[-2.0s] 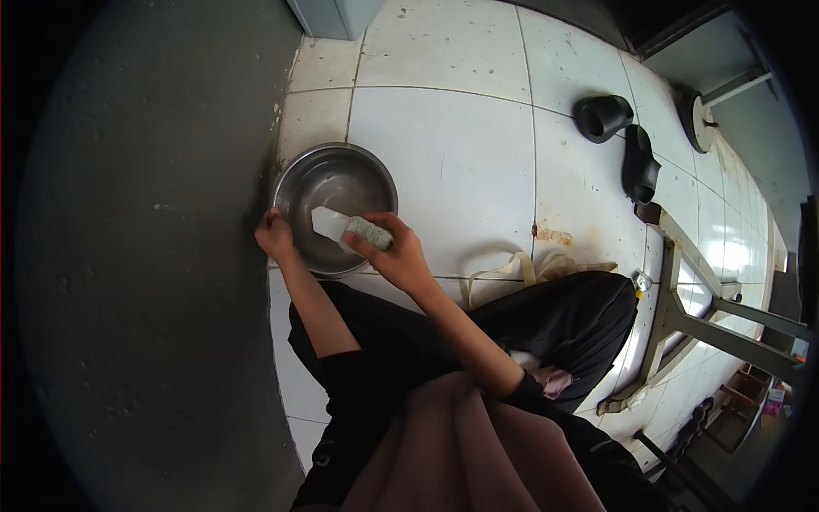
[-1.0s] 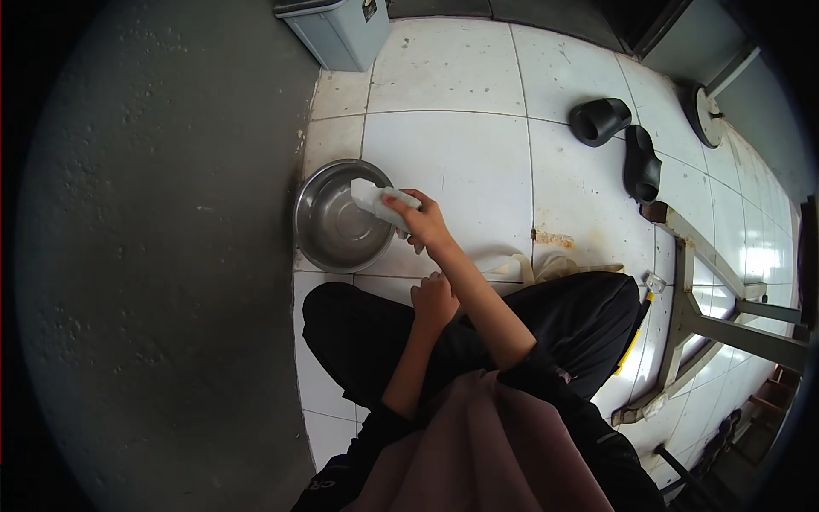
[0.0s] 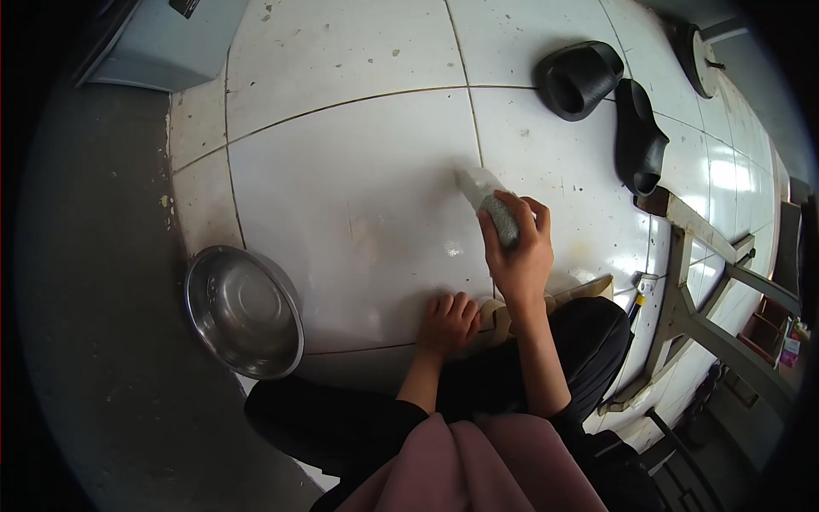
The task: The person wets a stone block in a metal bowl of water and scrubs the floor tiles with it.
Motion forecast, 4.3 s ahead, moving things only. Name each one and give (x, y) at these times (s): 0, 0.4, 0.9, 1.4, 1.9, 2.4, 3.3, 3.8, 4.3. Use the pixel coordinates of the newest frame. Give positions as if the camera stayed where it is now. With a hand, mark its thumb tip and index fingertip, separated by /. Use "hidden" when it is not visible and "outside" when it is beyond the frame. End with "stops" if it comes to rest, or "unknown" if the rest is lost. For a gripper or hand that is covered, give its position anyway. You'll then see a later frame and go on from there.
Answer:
pale grey-green stone block: (489, 205) (484, 226) (482, 230) (483, 211) (476, 162) (474, 127) (476, 126) (475, 119) (475, 109)
right hand: (487, 211)/(502, 192) (477, 238)/(490, 220) (475, 239)/(487, 221) (476, 222)/(491, 205) (470, 172)/(488, 156) (469, 145)/(486, 128) (470, 133)/(489, 116) (470, 130)/(488, 114) (474, 122)/(489, 103)

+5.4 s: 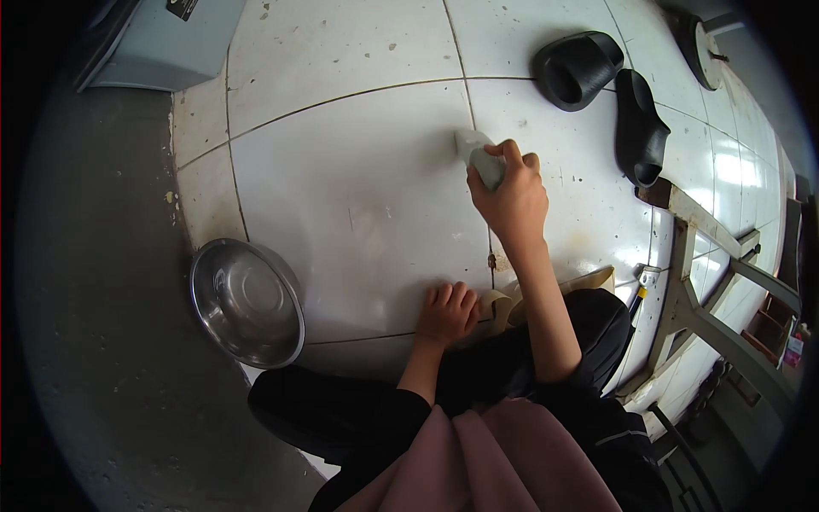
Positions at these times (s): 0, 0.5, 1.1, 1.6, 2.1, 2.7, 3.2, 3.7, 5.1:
pale grey-green stone block: (482, 159) (480, 173) (474, 189) (472, 188) (469, 188) (461, 146) (472, 191) (478, 184) (476, 214)
right hand: (475, 172)/(491, 152) (477, 184)/(490, 163) (469, 200)/(484, 178) (466, 199)/(479, 179) (460, 193)/(474, 172) (457, 154)/(473, 136) (463, 191)/(479, 173) (467, 185)/(486, 169) (469, 214)/(484, 196)

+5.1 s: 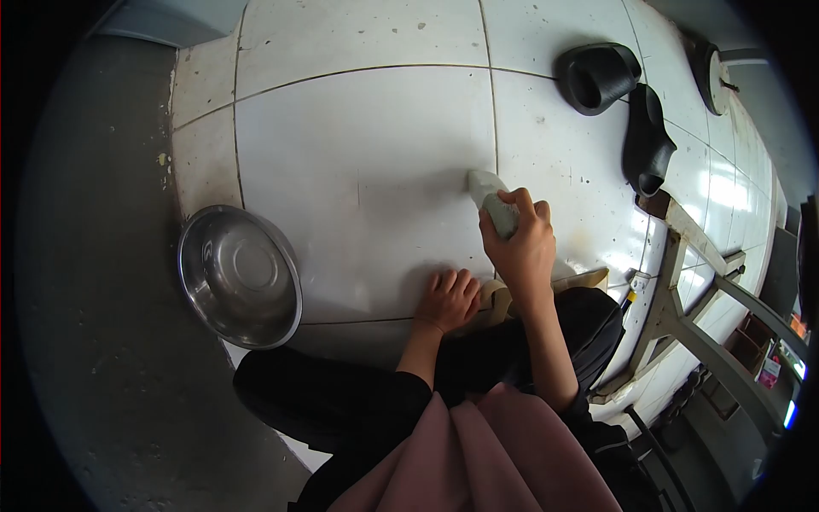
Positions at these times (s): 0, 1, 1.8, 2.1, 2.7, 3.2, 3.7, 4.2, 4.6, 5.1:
pale grey-green stone block: (493, 202) (479, 185) (482, 92) (485, 172) (484, 111) (485, 125) (486, 109) (481, 107) (480, 179) (478, 189)
right hand: (485, 201)/(503, 185) (472, 184)/(490, 166) (475, 101)/(498, 93) (475, 181)/(496, 165) (480, 118)/(498, 105) (480, 133)/(499, 118) (480, 119)/(498, 104) (476, 114)/(496, 103) (473, 180)/(490, 162) (470, 189)/(488, 172)

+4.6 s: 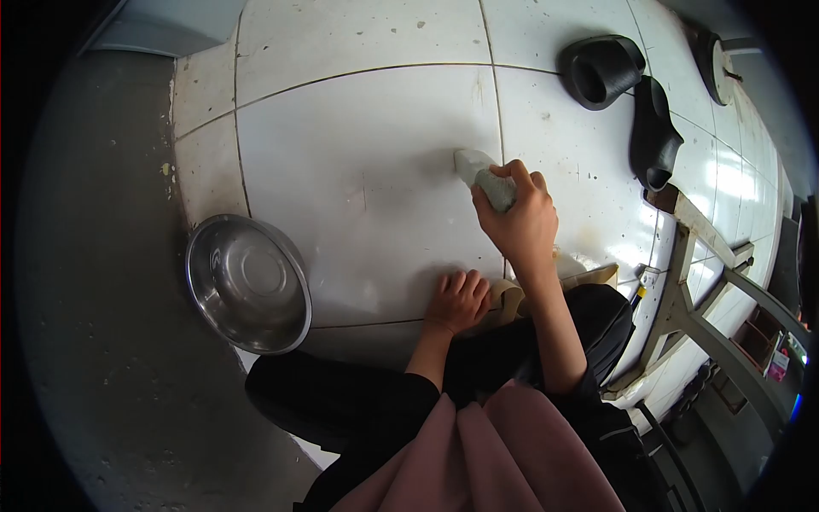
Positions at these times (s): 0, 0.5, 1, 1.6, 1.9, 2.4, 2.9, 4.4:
pale grey-green stone block: (486, 179) (485, 190) (485, 198) (481, 148) (485, 177) (484, 173) (486, 157) (478, 226)
left hand: (484, 289)/(475, 285) (484, 289)/(475, 286) (486, 289)/(477, 285) (486, 289)/(477, 286) (488, 289)/(478, 284) (486, 290)/(475, 288) (486, 289)/(475, 287) (449, 292)/(443, 269)
right hand: (479, 181)/(496, 162) (477, 190)/(495, 172) (478, 194)/(496, 178) (475, 151)/(493, 135) (479, 175)/(497, 159) (480, 173)/(496, 157) (481, 165)/(498, 147) (463, 242)/(497, 205)

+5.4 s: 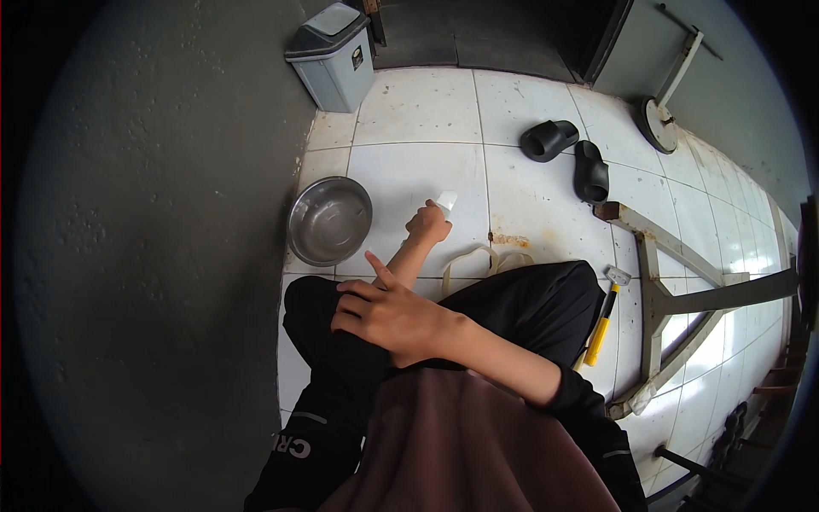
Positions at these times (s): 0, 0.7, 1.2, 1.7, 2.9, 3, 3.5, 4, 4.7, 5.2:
pale grey-green stone block: (440, 207) (449, 191) (462, 200) (367, 215) (486, 163) (492, 168) (479, 157) (476, 161) (476, 159) (477, 172)
left hand: (448, 222)/(425, 203) (449, 174)/(445, 183) (458, 231)/(439, 203) (445, 260)/(440, 263) (452, 245)/(445, 242) (452, 243)/(447, 234) (453, 245)/(447, 223) stops
right hand: (389, 333)/(342, 319) (370, 372)/(328, 346) (458, 201)/(454, 204) (366, 224)/(381, 205) (481, 162)/(490, 164) (488, 171)/(498, 164) (477, 159)/(483, 153) (473, 163)/(481, 157) (474, 161)/(482, 156) (475, 173)/(484, 170)

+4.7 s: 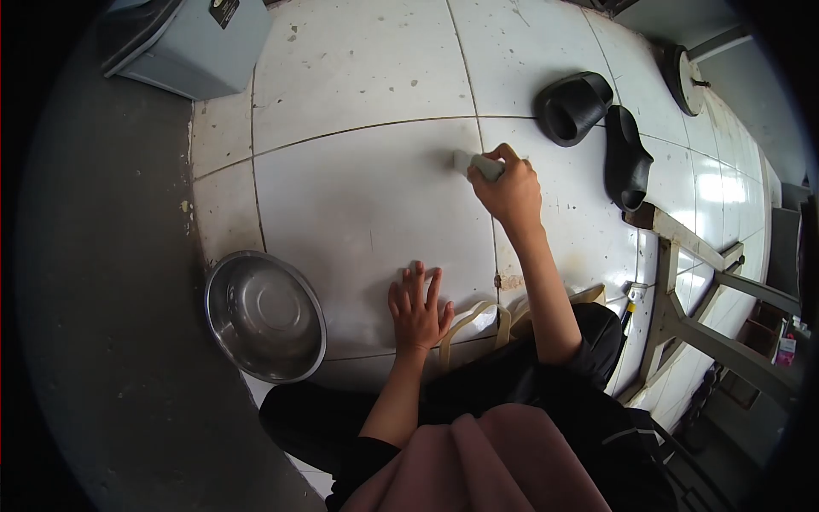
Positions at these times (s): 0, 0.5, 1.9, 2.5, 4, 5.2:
pale grey-green stone block: (479, 166) (483, 196) (470, 189) (465, 242) (459, 222) (463, 177)
right hand: (476, 173)/(489, 160) (480, 201)/(494, 190) (465, 197)/(480, 184) (458, 239)/(471, 226) (452, 217)/(467, 206) (459, 187)/(475, 175)

